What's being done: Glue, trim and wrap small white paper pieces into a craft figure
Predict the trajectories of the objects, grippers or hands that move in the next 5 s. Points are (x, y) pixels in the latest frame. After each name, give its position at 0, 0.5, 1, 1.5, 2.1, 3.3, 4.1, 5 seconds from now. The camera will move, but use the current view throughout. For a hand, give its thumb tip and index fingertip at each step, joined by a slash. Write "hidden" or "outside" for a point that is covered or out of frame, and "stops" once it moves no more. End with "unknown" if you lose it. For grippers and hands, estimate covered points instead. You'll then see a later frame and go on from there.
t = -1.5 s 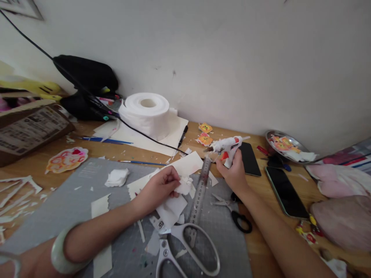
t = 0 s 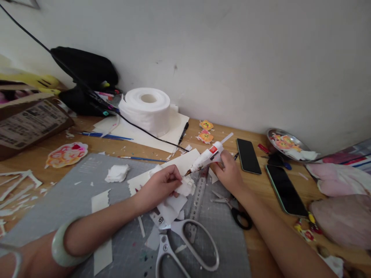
white hot glue gun: (209, 155) (210, 155) (211, 156) (211, 156) (212, 156) (230, 141) (218, 137) (210, 140)
left hand: (182, 183)/(179, 181) (182, 183)/(179, 182) (183, 181)/(179, 180) (181, 181)/(177, 179) (181, 179)/(177, 178) (182, 177)/(175, 175) (183, 175)/(177, 167) (186, 177)/(183, 172)
right hand: (215, 162)/(213, 159) (216, 162)/(214, 160) (217, 161)/(214, 160) (216, 161)/(214, 161) (217, 161)/(216, 161) (220, 152)/(226, 147) (224, 151)/(225, 144) (210, 167)/(210, 162)

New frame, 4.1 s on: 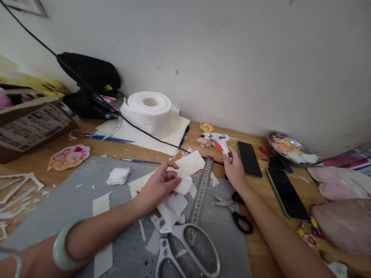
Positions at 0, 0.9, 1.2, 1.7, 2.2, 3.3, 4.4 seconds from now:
white hot glue gun: (219, 140) (211, 143) stops
left hand: (185, 178)/(178, 170) (187, 179)/(184, 175) (188, 180)/(185, 179) stops
right hand: (224, 154)/(225, 146) (211, 170)/(211, 165) (197, 192)/(191, 190) (195, 186)/(195, 183) stops

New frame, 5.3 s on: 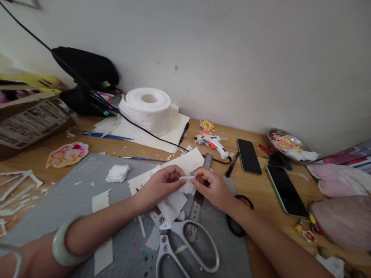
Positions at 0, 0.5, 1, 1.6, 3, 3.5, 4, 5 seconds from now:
left hand: (187, 182)/(184, 180) (187, 182)/(186, 184) (187, 182)/(184, 183) (187, 182)/(187, 184) (184, 175)/(175, 169) (185, 177)/(176, 171) (184, 183)/(180, 174) (186, 185)/(184, 186)
right hand: (192, 182)/(194, 181) (190, 186)/(192, 187) (190, 186)/(192, 184) (189, 189)/(192, 185) (197, 172)/(200, 176) (191, 183)/(190, 185) (193, 182)/(194, 185) (189, 184)/(193, 187)

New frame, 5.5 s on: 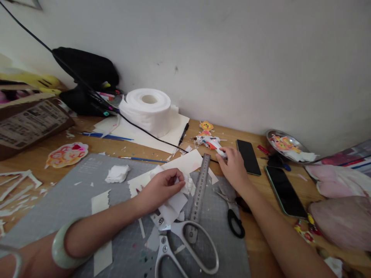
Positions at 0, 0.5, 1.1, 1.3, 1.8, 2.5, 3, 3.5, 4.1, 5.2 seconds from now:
white hot glue gun: (211, 142) (226, 134) (214, 157) (212, 159) (211, 165) (210, 166) (209, 166) (211, 163) (213, 161) (216, 159)
left hand: (185, 182)/(182, 185) (183, 179)/(180, 182) stops
right hand: (217, 155)/(218, 150) (229, 151)/(231, 143) (210, 167)/(214, 159) (206, 168)/(213, 158) (210, 169)/(214, 163) (211, 168)/(212, 163) (212, 168)/(211, 162) (214, 165)/(214, 161) (214, 164)/(215, 160) (216, 162)/(216, 159)

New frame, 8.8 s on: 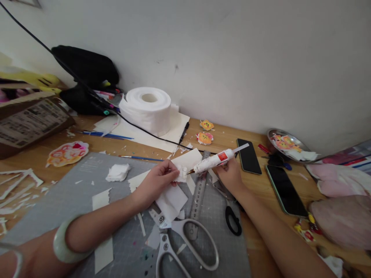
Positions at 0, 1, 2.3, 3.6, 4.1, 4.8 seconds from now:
white hot glue gun: (217, 160) (228, 137) (211, 141) stops
left hand: (183, 171)/(176, 176) (186, 175)/(179, 179) (186, 180)/(180, 178) (184, 184)/(184, 178) (185, 181)/(183, 174) (184, 181)/(183, 173)
right hand: (215, 163)/(216, 158) (224, 150)/(229, 144) (192, 181)/(193, 184) (195, 180)/(195, 182) (197, 175)/(198, 178) (188, 184)/(191, 185)

